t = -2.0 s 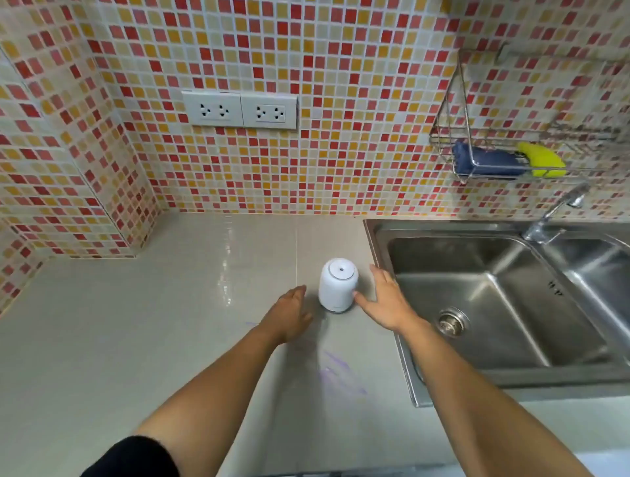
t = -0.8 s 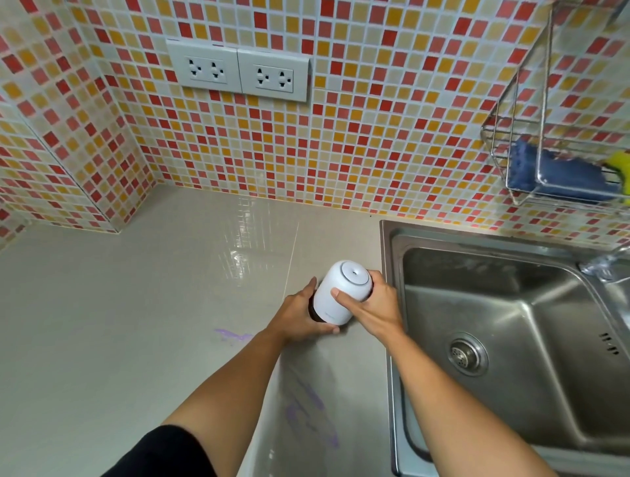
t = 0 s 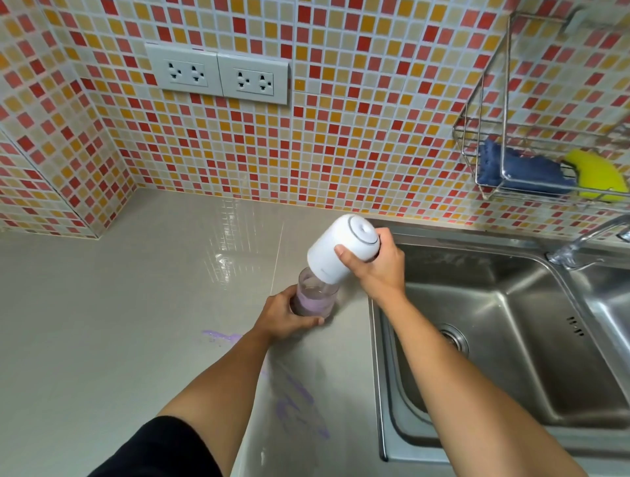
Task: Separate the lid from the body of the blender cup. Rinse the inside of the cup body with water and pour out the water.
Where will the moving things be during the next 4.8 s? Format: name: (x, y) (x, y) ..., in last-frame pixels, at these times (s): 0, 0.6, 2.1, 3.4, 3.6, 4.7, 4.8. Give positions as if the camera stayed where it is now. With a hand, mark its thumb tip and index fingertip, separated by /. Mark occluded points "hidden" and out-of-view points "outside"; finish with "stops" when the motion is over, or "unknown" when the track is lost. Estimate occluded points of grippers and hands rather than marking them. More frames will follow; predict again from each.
white blender cup lid: (343, 249) (343, 291) (312, 296) stops
clear plastic cup body: (315, 294) (281, 261) (517, 292) (539, 280) (555, 272) (566, 288) (558, 291)
pale purple stirring rod: hidden (347, 261) (335, 287) stops
left hand: (322, 321)/(308, 290) (294, 289)/(277, 264) (538, 329)/(515, 286) (560, 308)/(528, 279) (577, 295)/(544, 266) (587, 302)/(555, 276) (588, 297)/(545, 278)
right hand: (338, 247)/(362, 234) (330, 308)/(353, 294) (547, 333)/(554, 310) (594, 322)/(600, 303) (587, 290)/(606, 261) (581, 318)/(586, 300) (581, 318)/(586, 300)

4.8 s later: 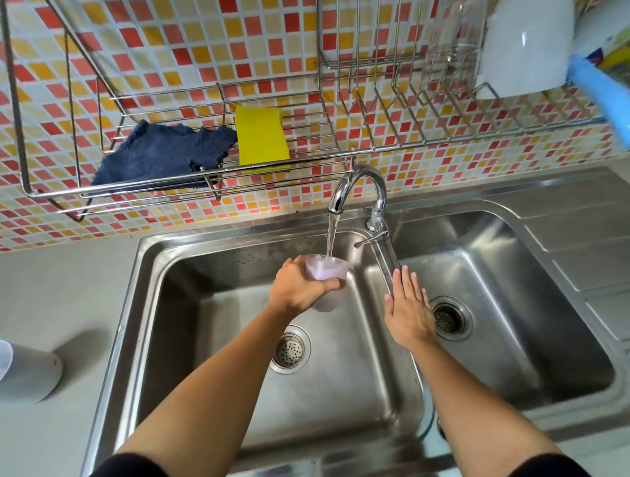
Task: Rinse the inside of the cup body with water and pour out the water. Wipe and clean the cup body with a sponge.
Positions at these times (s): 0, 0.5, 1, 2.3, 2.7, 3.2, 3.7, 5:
clear plastic cup body: (326, 280) (331, 269) (324, 270) (318, 292) (307, 290) (301, 304) (290, 285) (235, 306)
yellow sponge: (262, 139) (262, 139) (262, 139) (262, 139) (262, 139) (262, 139) (262, 139) (261, 316)
left hand: (347, 282)/(322, 264) (349, 287)/(319, 254) (342, 294)/(317, 257) (329, 323)/(314, 276) (319, 320)/(305, 276) (297, 317)/(302, 268) (294, 313)/(308, 268) (266, 335)/(244, 274)
right hand: (391, 292)/(400, 268) (392, 293)/(401, 269) (390, 277)/(392, 259) (393, 301)/(398, 276) (396, 306)/(398, 276) (396, 304)/(399, 274) (393, 291)/(402, 267) (271, 334)/(242, 273)

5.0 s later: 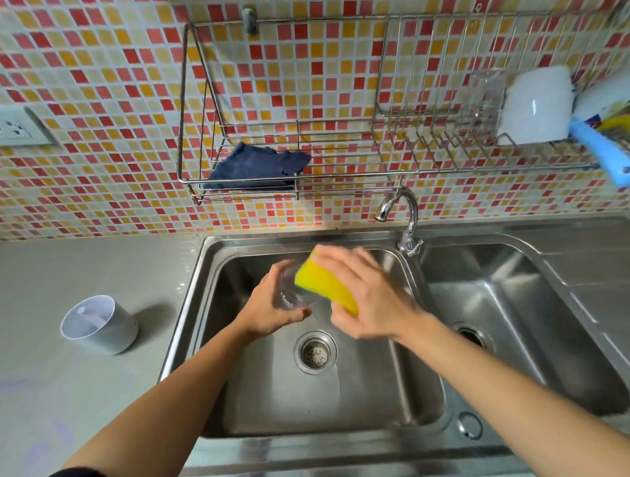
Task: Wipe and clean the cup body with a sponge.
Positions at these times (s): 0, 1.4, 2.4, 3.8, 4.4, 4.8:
clear plastic cup body: (292, 287) (322, 297) (329, 294) (337, 286) (345, 283) (338, 291)
yellow sponge: (326, 282) (332, 307) (343, 309) (350, 297) (360, 291) (352, 316)
left hand: (316, 312)/(300, 264) (320, 328)/(312, 276) (326, 321)/(317, 267) (333, 315)/(320, 262) (337, 319)/(331, 261) (335, 321)/(321, 264)
right hand: (331, 297)/(315, 250) (367, 323)/(339, 317) (370, 315)/(336, 319) (385, 311)/(347, 304) (376, 303)/(367, 307) (368, 326)/(339, 321)

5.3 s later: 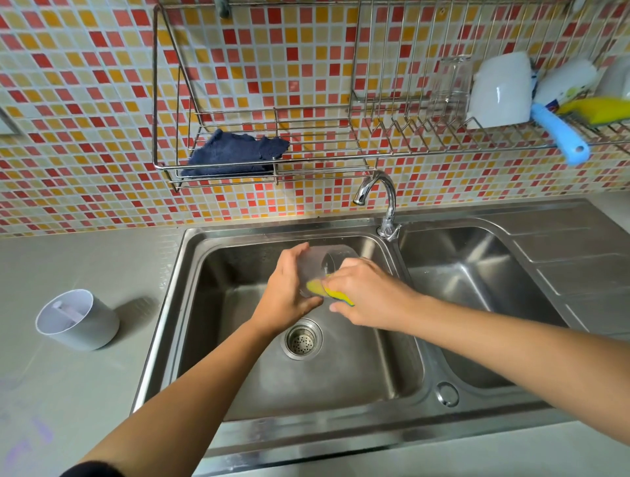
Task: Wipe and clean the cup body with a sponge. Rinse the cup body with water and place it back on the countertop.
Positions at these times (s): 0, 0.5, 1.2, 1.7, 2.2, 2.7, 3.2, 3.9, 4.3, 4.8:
clear plastic cup body: (324, 269) (325, 279) (327, 284) (309, 261) (300, 250) (316, 251) (337, 246) (350, 246) (354, 250) (347, 253)
yellow sponge: (330, 290) (338, 280) (339, 291) (343, 195) (296, 126) (308, 144) stops
chrome faucet lever: (395, 233) (395, 233) (395, 233) (395, 233) (395, 233) (395, 233) (395, 233) (378, 235) (384, 233) (384, 233)
left hand: (322, 298)/(302, 247) (324, 304)/(317, 249) (332, 314)/(322, 250) (323, 291)/(302, 247) (313, 277)/(291, 230) (330, 279)/(310, 233) (358, 269)/(333, 232) (366, 267)/(345, 238) (368, 246)/(355, 240) (365, 250)/(345, 244)
right hand: (341, 310)/(329, 297) (348, 289)/(345, 297) (351, 297)/(346, 305) (327, 204)/(336, 163) (302, 145)/(311, 111) (378, 115)/(383, 102) (399, 254)/(408, 225) (386, 265)/(380, 230) (388, 298)/(400, 270) (389, 298)/(403, 268)

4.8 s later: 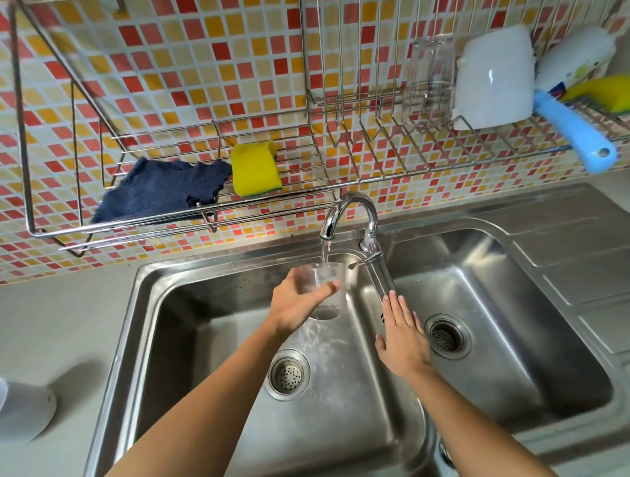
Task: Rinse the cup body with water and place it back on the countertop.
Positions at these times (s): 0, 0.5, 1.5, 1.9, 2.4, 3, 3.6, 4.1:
clear plastic cup body: (322, 290) (329, 306) (319, 292) (317, 295) (314, 291) (318, 295) (289, 315) (276, 299)
chrome faucet lever: (364, 261) (364, 261) (364, 261) (364, 261) (357, 262) (377, 250) stops
left hand: (342, 288)/(320, 276) (336, 323)/(324, 286) (328, 321)/(314, 277) (329, 324)/(314, 280) (326, 321)/(312, 278) (330, 325)/(315, 282) (290, 331)/(301, 287) (291, 325)/(306, 281)
right hand: (378, 329)/(391, 293) (388, 325)/(391, 296) (387, 331)/(391, 312) (390, 303)/(388, 290) (361, 270)/(352, 256) (373, 264)/(388, 248) (391, 325)/(388, 293) (381, 320)/(383, 292)

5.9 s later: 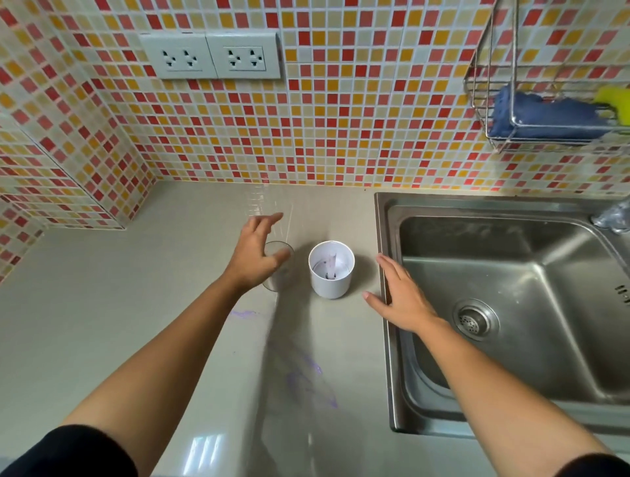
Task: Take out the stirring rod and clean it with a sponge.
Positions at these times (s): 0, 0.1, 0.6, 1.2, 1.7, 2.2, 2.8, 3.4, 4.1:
pale purple stirring rod: (331, 266) (331, 266) (332, 266) (330, 266) (326, 237) (493, 249) (564, 233) (595, 259) (604, 269)
yellow sponge: (614, 103) (614, 103) (614, 103) (614, 103) (614, 103) (614, 103) outside outside outside
left hand: (293, 250)/(281, 213) (311, 244)/(312, 221) (337, 252)/(330, 253) (340, 245)/(329, 246) (333, 213)/(315, 226) (488, 220)/(470, 250) (563, 205)/(547, 237) (605, 263)/(619, 269) (607, 280)/outside
right hand: (364, 291)/(378, 253) (351, 289)/(367, 247) (324, 281)/(343, 239) (325, 280)/(342, 240) (337, 279)/(365, 230) outside outside outside outside

